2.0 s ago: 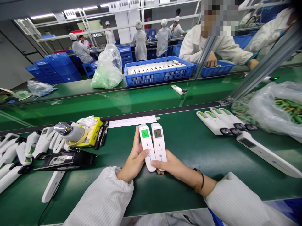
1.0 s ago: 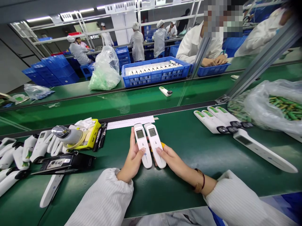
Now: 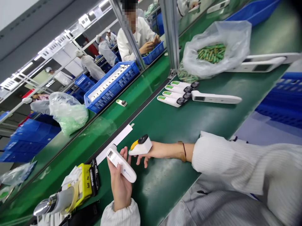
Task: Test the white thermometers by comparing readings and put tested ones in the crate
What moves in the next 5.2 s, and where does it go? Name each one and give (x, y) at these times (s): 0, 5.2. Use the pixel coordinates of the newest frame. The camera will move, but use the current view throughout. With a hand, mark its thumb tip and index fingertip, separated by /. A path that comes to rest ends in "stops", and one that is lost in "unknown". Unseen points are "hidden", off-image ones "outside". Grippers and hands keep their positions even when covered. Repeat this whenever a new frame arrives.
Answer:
right hand: (137, 157)/(133, 156) (127, 83)/(129, 85)

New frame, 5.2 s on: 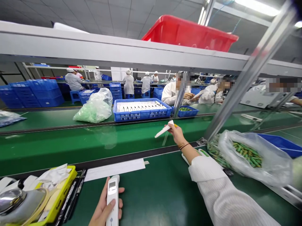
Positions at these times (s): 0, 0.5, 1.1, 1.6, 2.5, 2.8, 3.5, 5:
white infrared thermometer: hidden (137, 215) (135, 222) (137, 222) (138, 223) (140, 224) outside (128, 222)
white infrared thermometer: (164, 129) (175, 183) (164, 212) (159, 211) (156, 214) (157, 213) (156, 213) (143, 218)
right hand: (167, 124)/(168, 126) (173, 172)/(170, 174) (159, 200)/(158, 207) (154, 216)/(152, 205) (156, 223)/(151, 221) (155, 222)/(152, 213) (153, 218)/(150, 214) outside

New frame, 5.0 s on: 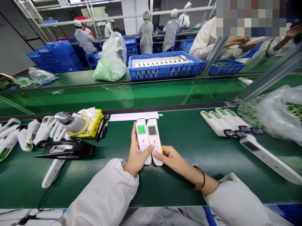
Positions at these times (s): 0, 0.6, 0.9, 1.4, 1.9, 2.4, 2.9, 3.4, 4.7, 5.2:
white infrared thermometer: (143, 141) (146, 142) (147, 143) (151, 141) (151, 141) (151, 142) (139, 136) (139, 144) outside outside
white infrared thermometer: (155, 141) (158, 143) (159, 143) (164, 139) (163, 142) (162, 142) (162, 135) (170, 148) outside outside
left hand: (155, 143)/(136, 123) (158, 145)/(139, 124) (159, 146)/(139, 125) (154, 142)/(141, 124) (154, 143)/(142, 124) (153, 143)/(142, 124) (146, 134)/(135, 121) (142, 132)/(138, 124) unknown
right hand: (152, 154)/(152, 158) (148, 161)/(154, 164) (148, 162)/(151, 163) (154, 158)/(149, 149) (152, 156)/(148, 150) (153, 156)/(148, 150) (159, 144)/(163, 147) (163, 143)/(164, 142) outside unknown

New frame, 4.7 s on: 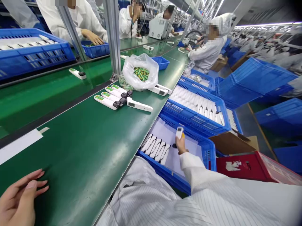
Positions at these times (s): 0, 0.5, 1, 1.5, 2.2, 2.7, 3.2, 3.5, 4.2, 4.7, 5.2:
white infrared thermometer: (179, 133) (172, 140) (163, 148) hidden hidden hidden hidden hidden hidden hidden hidden
white infrared thermometer: (176, 144) (168, 145) (160, 147) hidden hidden hidden hidden hidden hidden hidden hidden
white infrared thermometer: (77, 73) (77, 73) (77, 73) (77, 73) outside hidden hidden hidden hidden hidden hidden
white infrared thermometer: (106, 102) (106, 102) (106, 102) (106, 102) (118, 109) (129, 112) (46, 151) (52, 157) (51, 160) (46, 171) (44, 171)

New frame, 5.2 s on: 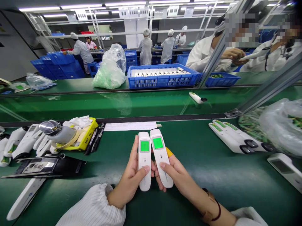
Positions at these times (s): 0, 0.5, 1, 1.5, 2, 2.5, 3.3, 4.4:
white infrared thermometer: (144, 161) (141, 157) (134, 158) (135, 160) (137, 162) (141, 162) (143, 162) (143, 158)
white infrared thermometer: (161, 158) (157, 153) (149, 158) (149, 159) (152, 159) (156, 158) (156, 158) (154, 154)
left hand: (148, 163)/(135, 139) (145, 159)/(130, 137) (147, 160)/(124, 137) (146, 161)/(126, 138) (150, 162)/(129, 139) (145, 158)/(131, 138) (143, 157)/(133, 138) (146, 153)/(131, 135)
right hand: (159, 160)/(158, 164) (157, 160)/(154, 165) (147, 170)/(148, 178) (143, 174)/(144, 180) (137, 180)/(140, 183) (141, 178)/(144, 180) (143, 177)/(146, 178) (151, 164)/(151, 160)

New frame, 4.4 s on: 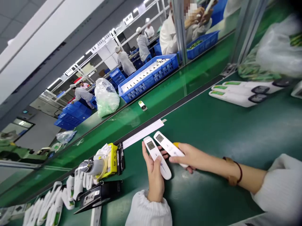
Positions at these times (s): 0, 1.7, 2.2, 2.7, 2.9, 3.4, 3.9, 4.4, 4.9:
white infrared thermometer: (157, 158) hidden outside hidden hidden hidden hidden hidden hidden
white infrared thermometer: (170, 149) hidden outside hidden hidden hidden hidden hidden hidden
white infrared thermometer: (143, 105) hidden hidden (148, 148) (149, 153) (138, 175) (153, 171) (150, 170) (148, 168)
white infrared thermometer: (234, 99) (234, 99) (234, 99) (234, 99) (232, 97) (210, 113) (178, 143) (179, 148) (177, 149)

